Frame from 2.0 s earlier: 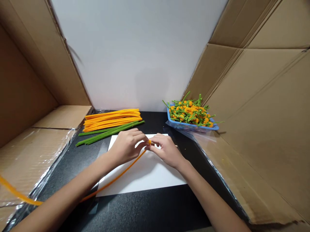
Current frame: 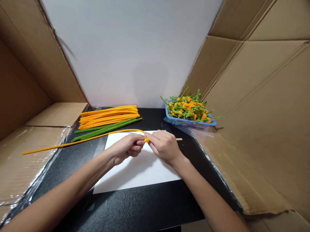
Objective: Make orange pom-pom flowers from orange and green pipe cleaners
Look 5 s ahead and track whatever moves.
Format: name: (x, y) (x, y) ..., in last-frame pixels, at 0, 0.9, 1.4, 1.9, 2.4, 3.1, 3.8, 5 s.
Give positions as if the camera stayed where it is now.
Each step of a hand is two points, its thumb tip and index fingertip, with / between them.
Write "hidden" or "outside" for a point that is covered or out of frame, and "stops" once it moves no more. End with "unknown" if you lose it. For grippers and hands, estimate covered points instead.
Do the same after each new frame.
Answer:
orange pipe cleaner: (94, 137) (91, 136) (96, 137) (95, 137) (98, 137) (112, 128) (116, 129) (115, 134)
wooden stick: (178, 139) (152, 144) (178, 137) (154, 143) (178, 140) (175, 140) (181, 139) (179, 138)
left hand: (148, 136)/(137, 142) (144, 143)/(140, 145) (148, 137)/(139, 145) (145, 142)/(142, 141) (149, 140)/(142, 148) (147, 146)/(145, 144) (148, 133)/(139, 144) (148, 136)/(139, 145)
right hand: (149, 138)/(146, 136) (149, 144)/(151, 151) (151, 138)/(150, 141) (152, 143)/(153, 151) (152, 142)/(152, 145) (152, 145)/(154, 150) (150, 138)/(151, 141) (150, 140)/(151, 143)

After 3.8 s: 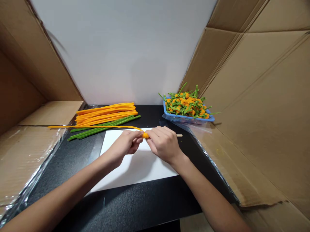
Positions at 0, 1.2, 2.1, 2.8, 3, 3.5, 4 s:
orange pipe cleaner: (111, 127) (111, 132) (109, 129) (145, 135) (143, 137) (143, 135) (145, 135)
wooden stick: (178, 135) (176, 135) (152, 140) (150, 136) (150, 139) (176, 133) (149, 137)
left hand: (145, 130)/(135, 141) (144, 133)/(135, 142) (145, 136)/(136, 144) (141, 131)/(133, 138) (140, 138)/(136, 136) (142, 131)/(135, 143) (144, 137)/(137, 140)
right hand: (147, 136)/(148, 138) (147, 137)/(148, 140) (145, 140)/(149, 147) (146, 136)/(149, 141) (145, 140)/(149, 146) (142, 136)/(146, 135) (142, 137)/(147, 140)

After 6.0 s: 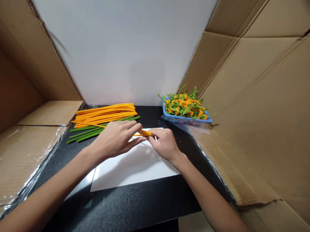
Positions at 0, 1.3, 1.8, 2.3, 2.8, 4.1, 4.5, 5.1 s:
left hand: (144, 138)/(138, 132) (141, 136)/(135, 138) (141, 130)/(132, 139) (142, 135)/(136, 137) (142, 129)/(131, 141) (140, 137)/(135, 134) (140, 126)/(128, 140) (139, 131)/(136, 131)
right hand: (147, 135)/(150, 142) (142, 137)/(149, 145) (142, 136)/(147, 135) (142, 135)/(148, 141) (146, 135)/(146, 137) (144, 137)/(147, 145) (138, 138)/(147, 137) (140, 136)/(144, 144)

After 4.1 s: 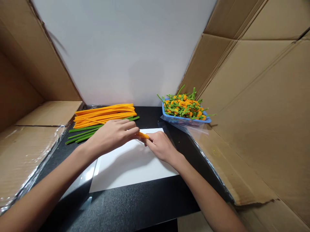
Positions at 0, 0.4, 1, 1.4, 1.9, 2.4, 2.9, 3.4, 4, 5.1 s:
orange pipe cleaner: (144, 136) (141, 132) (144, 134) (141, 131) (143, 131) (144, 134) (144, 133) (145, 134) (147, 125) (145, 133)
wooden stick: (150, 139) (148, 134) (151, 137) (148, 132) (151, 135) (150, 136) (151, 135) (150, 135) (157, 119) (159, 128)
left hand: (139, 137)/(135, 134) (139, 127)/(127, 140) (139, 132)/(136, 132) (138, 125)/(128, 136) (139, 130)/(134, 131) (138, 133)/(133, 135) (141, 126)/(126, 144) (141, 133)/(138, 133) (143, 131)/(140, 129) (140, 131)/(139, 141)
right hand: (143, 137)/(147, 146) (138, 138)/(147, 138) (140, 137)/(143, 144) (140, 137)/(145, 135) (144, 134)/(147, 141) (139, 140)/(143, 138) (141, 136)/(144, 138) (141, 137)/(147, 138) (151, 128)/(151, 127) (148, 133)/(147, 141)

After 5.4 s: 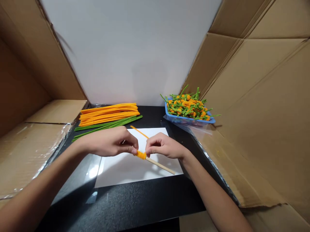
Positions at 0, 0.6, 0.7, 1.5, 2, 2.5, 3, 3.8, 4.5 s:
orange pipe cleaner: (141, 155) (145, 122) (147, 123) (145, 130) (150, 140) (148, 128) (146, 126) (143, 120) (145, 131)
wooden stick: (152, 161) (154, 120) (156, 121) (152, 129) (163, 142) (159, 127) (157, 126) (151, 119) (152, 132)
left hand: (139, 150)/(135, 153) (138, 123)/(138, 126) (140, 123)/(140, 128) (135, 131)/(134, 134) (145, 138)/(141, 147) (142, 127)/(138, 135) (138, 125)/(135, 131) (130, 122)/(131, 125) (133, 127)/(135, 131)
right hand: (144, 152)/(147, 158) (149, 127)/(148, 129) (149, 127)/(148, 131) (150, 132)/(148, 133) (153, 135)/(156, 142) (153, 130)/(155, 139) (153, 133)/(155, 142) (157, 130)/(155, 137) (163, 120)/(159, 130)

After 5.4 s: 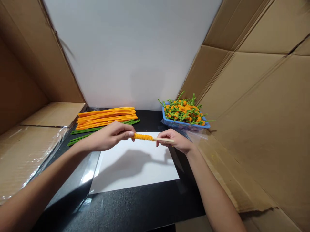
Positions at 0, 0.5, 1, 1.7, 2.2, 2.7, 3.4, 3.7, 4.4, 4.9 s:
orange pipe cleaner: (144, 137) (141, 130) (144, 134) (143, 126) (143, 129) (146, 143) (149, 125) (149, 126) (147, 125) (147, 132)
wooden stick: (155, 139) (146, 129) (146, 134) (148, 126) (146, 129) (150, 144) (152, 124) (153, 125) (151, 124) (151, 131)
left hand: (136, 134)/(133, 142) (129, 131)/(129, 134) (128, 133)/(130, 137) (130, 125)/(130, 130) (130, 129)/(131, 133) (132, 139)/(132, 145) (138, 128)/(137, 136) (136, 128)/(134, 133) (132, 128)/(131, 131) (138, 135)/(130, 143)
right hand: (156, 141)/(156, 148) (151, 135)/(150, 143) (152, 137)/(154, 144) (150, 133)/(150, 141) (151, 132)/(151, 138) (150, 140)/(157, 144) (157, 125)/(158, 127) (159, 126)/(160, 128) (158, 126)/(156, 129) (158, 133)/(160, 132)

